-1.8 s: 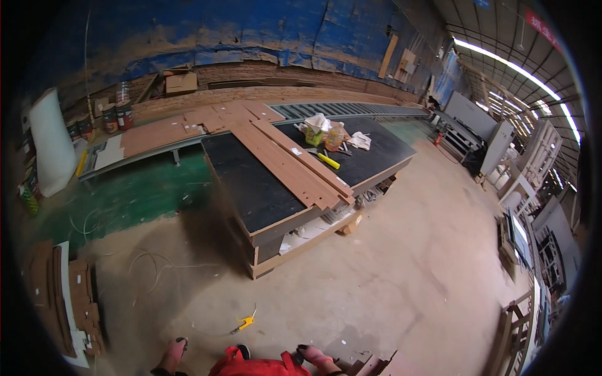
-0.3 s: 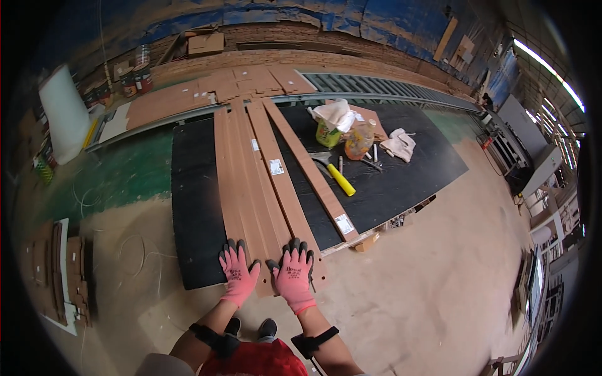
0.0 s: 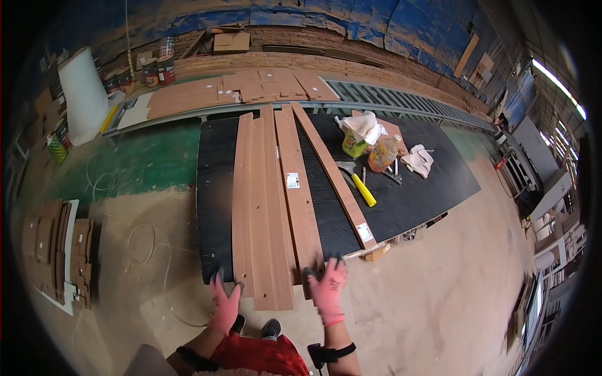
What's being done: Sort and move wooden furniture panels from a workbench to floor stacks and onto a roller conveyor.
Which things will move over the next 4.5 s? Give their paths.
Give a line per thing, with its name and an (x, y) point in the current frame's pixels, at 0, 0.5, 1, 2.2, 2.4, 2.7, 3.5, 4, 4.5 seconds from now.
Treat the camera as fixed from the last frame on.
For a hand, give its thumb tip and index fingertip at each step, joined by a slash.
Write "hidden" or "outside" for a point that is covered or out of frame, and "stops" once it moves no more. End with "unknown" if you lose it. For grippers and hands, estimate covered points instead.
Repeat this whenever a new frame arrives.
bundle of long wooden planks: (261, 199) (255, 200) (259, 207) (233, 219) (227, 214) (258, 202) outside outside outside
pair of narrow drilled wooden strips: (295, 193) (293, 204) (310, 199) (305, 196) (305, 196) (305, 196) (305, 196) hidden hidden
left hand: (240, 287)/(224, 274) (241, 277)/(254, 279) (232, 280)/(249, 278) (205, 344)/(210, 324) (201, 355)/(203, 329) (191, 355)/(201, 326) outside outside outside
right hand: (306, 277)/(328, 259) (306, 290)/(308, 290) (330, 279)/(344, 266) (236, 302)/(230, 299) (229, 307)/(226, 298) (227, 312)/(225, 293) outside outside outside

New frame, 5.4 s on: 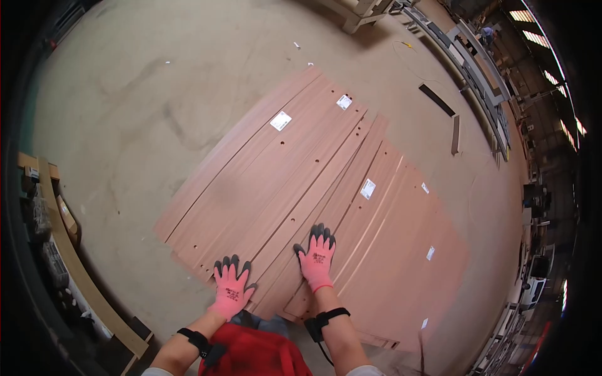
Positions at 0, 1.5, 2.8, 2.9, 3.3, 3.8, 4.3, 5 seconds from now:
bundle of long wooden planks: (318, 202) (321, 216) (314, 217) (315, 219) (315, 212) (317, 210) (319, 197) (319, 197)
left hand: (254, 288)/(247, 268) (237, 292)/(232, 293) (245, 302)/(244, 302) (246, 298)/(247, 298) (235, 284)/(237, 289) (235, 286)/(239, 290) (196, 338)/(198, 330) unknown
right hand: (298, 252)/(315, 235) (338, 235)/(360, 231) (328, 233)/(351, 225) (323, 238)/(347, 229) (319, 239)/(342, 230) (325, 231)/(349, 221) (278, 345)/(271, 331) outside

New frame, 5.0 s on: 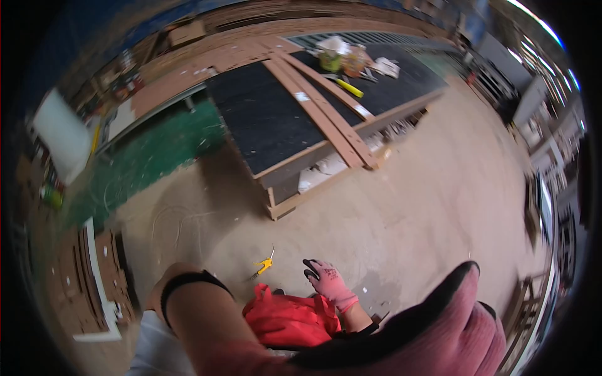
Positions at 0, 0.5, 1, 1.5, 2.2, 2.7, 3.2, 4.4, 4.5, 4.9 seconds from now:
pair of narrow drilled wooden strips: (310, 105) (310, 105) (308, 103) (301, 95) (304, 89) (321, 59) (470, 259) outside outside outside
narrow wooden strip with end label: (325, 85) (325, 85) (315, 80) (314, 94) (309, 93) (329, 67) (464, 265) outside outside outside
left hand: (418, 338)/(438, 334) (331, 198)/(330, 193) (320, 172)/(329, 167) (325, 149)/(337, 150) (329, 154)/(331, 154) (334, 162)/(338, 165) (365, 280)/(364, 283) outside outside outside
right hand: (309, 273)/(309, 260) (369, 143)/(376, 130) (341, 118)/(348, 118) (345, 160)/(353, 144) (340, 214)/(345, 205) (341, 239)/(365, 241) (308, 340)/(326, 359) outside outside outside

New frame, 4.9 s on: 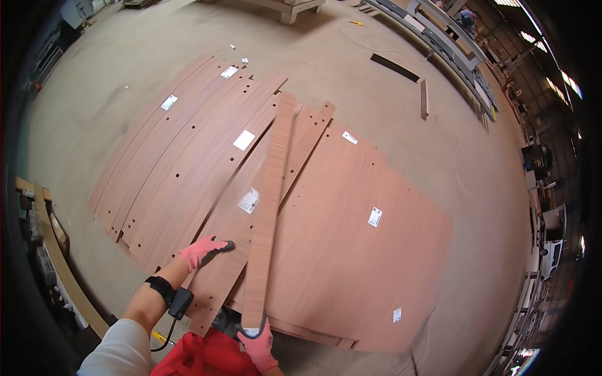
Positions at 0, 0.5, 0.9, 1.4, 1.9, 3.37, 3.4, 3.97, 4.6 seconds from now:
pair of narrow drilled wooden strips: (249, 209) (260, 206) (250, 204) (245, 206) (240, 200) stops
narrow wooden strip with end label: (268, 211) (315, 221) (292, 227) (272, 220) (267, 210) (281, 219) (280, 219) (294, 223) (293, 222)
left hand: (230, 244)/(230, 243) (231, 247)/(222, 236) (197, 273)/(182, 250) (200, 307)/(181, 296) (187, 304)/(177, 295) (122, 247)/(117, 240) (117, 230)/(112, 222) (135, 153)/(135, 152) (118, 185)/(115, 175)
right hand: (236, 331)/(262, 315) (271, 323)/(291, 310) (306, 269)/(320, 257) (282, 232)/(295, 219) (278, 227)/(290, 216) (292, 224)/(297, 215) (295, 222)/(300, 216) (312, 229)/(330, 227) (316, 219)/(332, 221)

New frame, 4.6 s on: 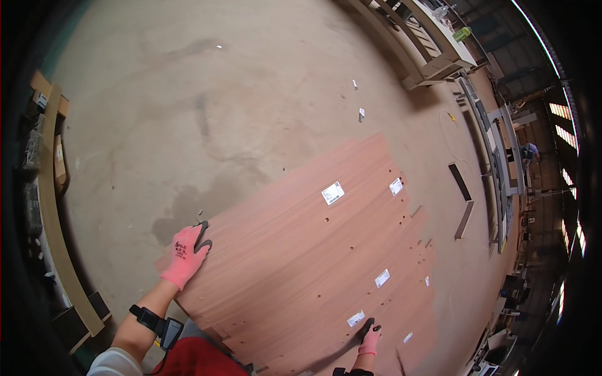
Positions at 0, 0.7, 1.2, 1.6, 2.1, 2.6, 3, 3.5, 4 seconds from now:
left hand: (207, 248)/(202, 226) (207, 247)/(200, 227) (206, 250)/(200, 230) (214, 244)/(209, 224) (254, 209)/(249, 191) (223, 197)/(220, 177) (124, 301)/(125, 303) outside outside
right hand: (371, 323)/(377, 325) (375, 313)/(385, 318) (376, 312)/(386, 317) (369, 323)/(377, 325) (331, 348)/(346, 350) (321, 366)/(332, 367) outside/(319, 375) outside/(237, 364) outside/(102, 367)

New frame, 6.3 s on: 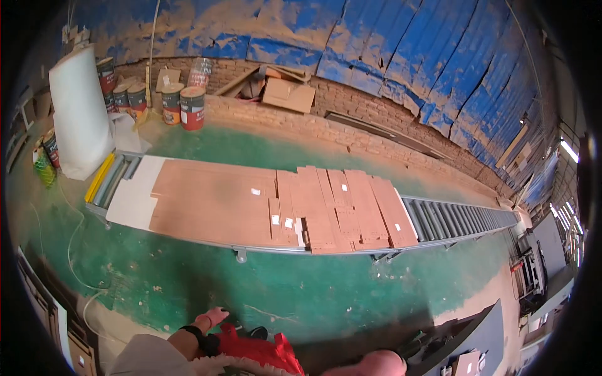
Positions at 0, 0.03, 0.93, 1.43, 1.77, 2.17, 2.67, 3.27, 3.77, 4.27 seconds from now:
left hand: (227, 313)/(224, 312) (229, 311)/(227, 312) (248, 246)/(246, 250) (281, 249)/(276, 251) (328, 261)/(323, 263) (356, 259)/(351, 262) (379, 254)/(377, 257) (373, 267)/(377, 262) (387, 247)/(383, 253) (398, 251)/(391, 255)
right hand: outside outside (323, 307)/(319, 309) (323, 347)/(321, 349) (379, 316)/(376, 317) (379, 288)/(376, 291) (397, 265)/(398, 266) (401, 241)/(400, 242) (397, 258)/(396, 258) (396, 234)/(390, 237)

